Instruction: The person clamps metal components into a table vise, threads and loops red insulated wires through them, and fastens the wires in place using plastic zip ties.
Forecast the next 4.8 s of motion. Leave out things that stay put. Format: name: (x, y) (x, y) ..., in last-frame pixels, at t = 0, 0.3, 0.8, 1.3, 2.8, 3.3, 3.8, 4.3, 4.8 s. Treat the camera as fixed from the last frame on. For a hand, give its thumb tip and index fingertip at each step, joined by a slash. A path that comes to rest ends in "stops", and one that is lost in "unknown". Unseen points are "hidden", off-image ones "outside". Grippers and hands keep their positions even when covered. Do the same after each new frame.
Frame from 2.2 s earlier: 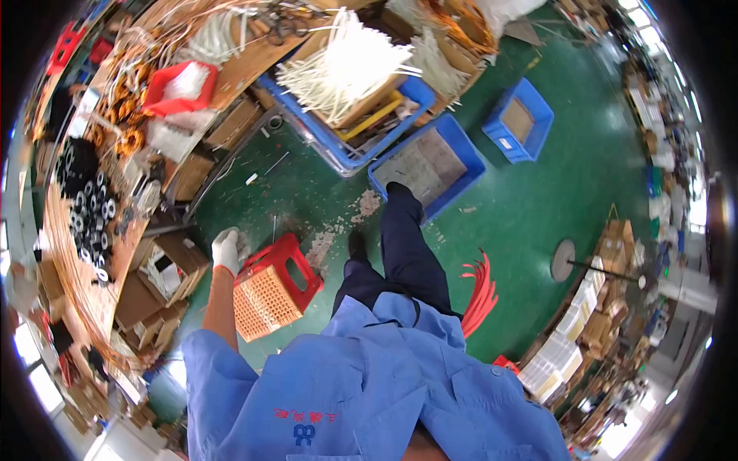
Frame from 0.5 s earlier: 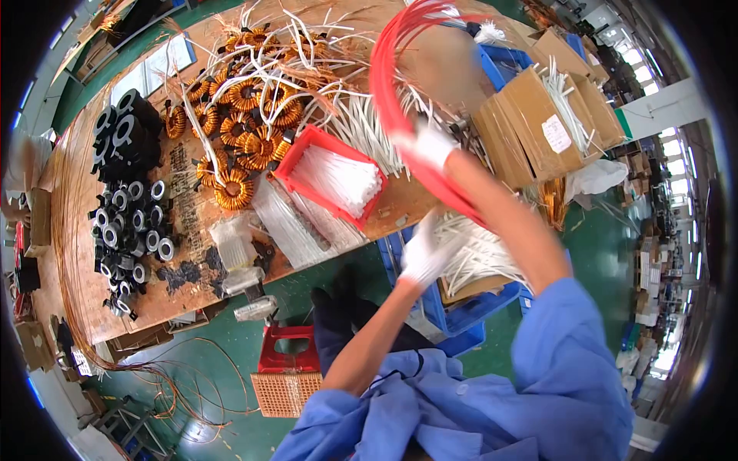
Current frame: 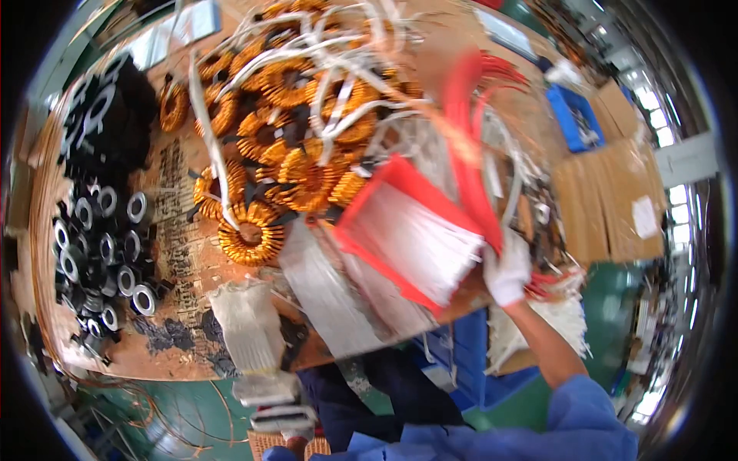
red plastic stool with woven seat: (283, 445) (264, 426) (277, 426) (299, 426) hidden hidden hidden hidden hidden
bundle of red insulated wires: (468, 173) (482, 146) (478, 137) (477, 184) (481, 197) stops
metal ring core with black bracket: (145, 300) (145, 300) (145, 300) (145, 300) (274, 419) (268, 414) (266, 416) (265, 418) (268, 426)
left hand: (312, 423)/(292, 414) (309, 397)/(294, 392) (278, 364)/(273, 363) (173, 364)/(164, 353) (294, 438)/(284, 417) (287, 433)/(283, 416) (287, 435)/(279, 417) (294, 442)/(274, 415) (299, 455)/(273, 417)
right hand: (488, 248)/(505, 226) (513, 255)/(515, 237) (504, 251)/(517, 229) (502, 266)/(522, 253) (288, 417)/(285, 407) (304, 426)/(304, 403) (278, 425)/(279, 405) (480, 300)/(495, 291) (516, 246)/(519, 244)

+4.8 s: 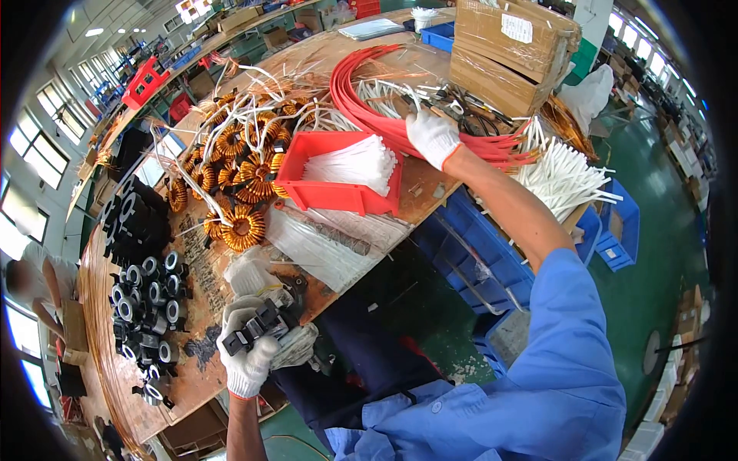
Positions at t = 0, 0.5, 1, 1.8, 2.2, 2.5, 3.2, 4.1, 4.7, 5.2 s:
single red insulated wire: hidden (312, 377) (338, 439) (306, 396) (274, 380) (280, 374) (277, 371) (249, 361) (262, 362) (261, 366)
left hand: (278, 341)/(262, 321) (145, 290)/(200, 273) (210, 213)/(228, 216) (210, 323)/(220, 321) (214, 293)/(202, 279) (187, 276)/(181, 264) (218, 296)/(205, 277) (213, 277)/(195, 267) (219, 276)/(196, 265) (221, 277)/(198, 267)
right hand: (417, 125)/(421, 124) (336, 383)/(319, 380) (383, 430)/(366, 432) (312, 402)/(309, 392) (276, 379)/(274, 388) (279, 379)/(281, 384) (297, 380)/(298, 385) (257, 363)/(259, 372) (274, 367)/(283, 372) (267, 366)/(275, 378)

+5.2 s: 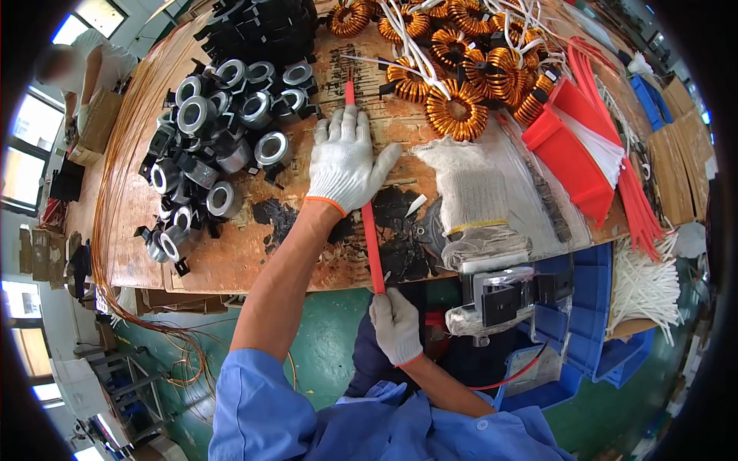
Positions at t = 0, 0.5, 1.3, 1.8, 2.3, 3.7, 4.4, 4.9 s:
single red insulated wire: (379, 294) (381, 292) (402, 364) (537, 422) (527, 385) (518, 316) (518, 311) (517, 308)
left hand: (394, 148)/(355, 112) (397, 155)/(361, 111) (370, 289)/(396, 283) (508, 388)/(513, 366) (467, 339)/(475, 325) (498, 260)/(494, 265) (488, 248)/(490, 273) (482, 250)/(493, 257)
right hand: (378, 294)/(376, 311) (379, 295)/(376, 307) (398, 361)/(386, 356) (557, 428)/(544, 431) (533, 398)/(524, 411) (520, 348)/(528, 334) (641, 243)/(626, 243) (662, 204)/(660, 202)

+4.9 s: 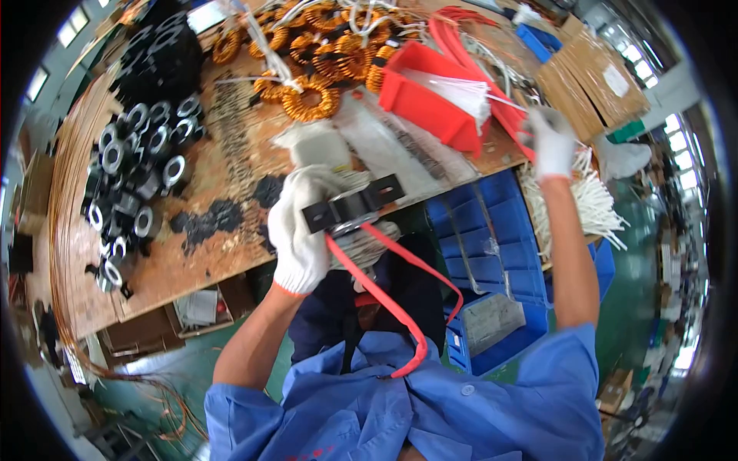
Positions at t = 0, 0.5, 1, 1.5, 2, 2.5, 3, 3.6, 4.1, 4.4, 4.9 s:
single red insulated wire: (369, 228) (359, 235) (335, 274) (349, 280) (296, 190) (319, 177) (313, 167) (312, 156) (306, 174) (348, 227) (344, 258)
white plastic zip tie: (505, 101) (292, 295) hidden hidden hidden hidden hidden hidden hidden hidden hidden
left hand: (307, 185)/(334, 194) (313, 176)/(332, 184) (317, 173)/(327, 175) (316, 174)/(330, 173) (307, 183)/(326, 181) (312, 192)/(331, 194) (308, 191)/(326, 183) (308, 195)/(325, 191) (309, 195)/(327, 190) (308, 194)/(326, 186) (309, 198)/(329, 195)
right hand: (533, 110)/(532, 111) (358, 278)/(364, 272) (324, 238)/(342, 228) (390, 373)/(375, 366) (227, 88)/(225, 107) (325, 115)/(301, 109) outside (265, 65)/(270, 85) (375, 274)/(356, 264) (509, 331)/(479, 354) (458, 320)/(445, 341)

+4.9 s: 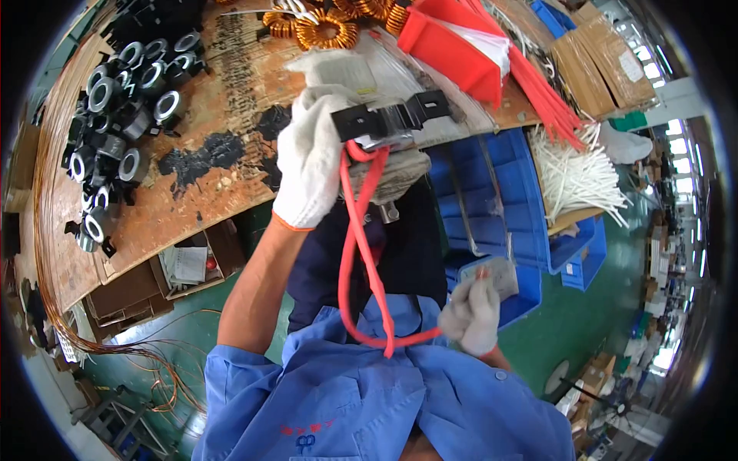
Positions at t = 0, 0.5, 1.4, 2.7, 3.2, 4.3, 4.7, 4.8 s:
single red insulated wire: (367, 190) (391, 164) (325, 210) (325, 210) (325, 210) (340, 199) (394, 186) (405, 178)
white plastic zip tie: hidden hidden (322, 153) (333, 147) (360, 137) (310, 133) hidden hidden
left hand: (336, 113)/(356, 115) (336, 110)/(354, 116) (327, 176)/(304, 166) (317, 177)/(309, 166) (347, 158)/(331, 119) (383, 160)/(368, 97) (388, 153)/(382, 97) (383, 154)/(365, 91)
right hand: (478, 272)/(464, 295) (449, 198)/(468, 173) (349, 155)/(365, 142) (349, 155)/(375, 138) (355, 160)/(374, 128) (389, 90)/(351, 120) (241, 148)/(240, 154) (234, 198)/(251, 179)

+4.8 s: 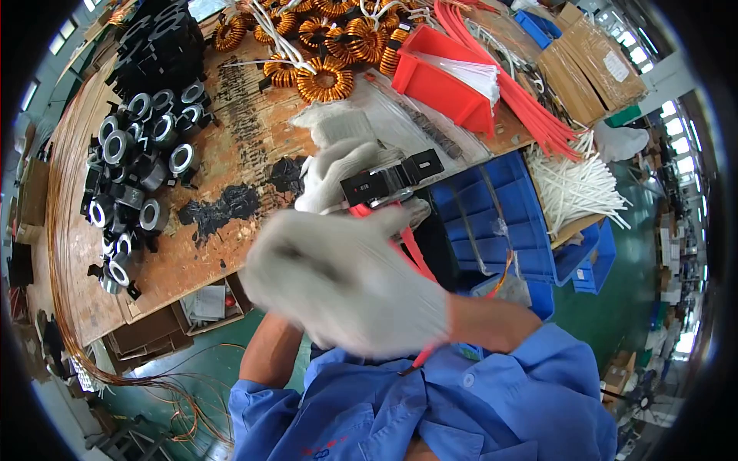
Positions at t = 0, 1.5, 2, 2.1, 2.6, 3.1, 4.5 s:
single red insulated wire: (406, 236) (428, 265) (538, 304) (559, 297) (357, 112) (441, 118) (441, 271)
left hand: (387, 210)/(366, 155) (398, 310)/(374, 271) (507, 314)/(469, 291) (513, 304)/(473, 291) (486, 143)/(448, 66) outside/(416, 15) (404, 198)/(386, 164)
right hand: (274, 274)/(283, 254) (470, 332)/(474, 312) (653, 255)/(656, 241) (661, 138)/(660, 115) (359, 115)/(360, 131) (403, 249)/(408, 231) (448, 307)/(445, 315)

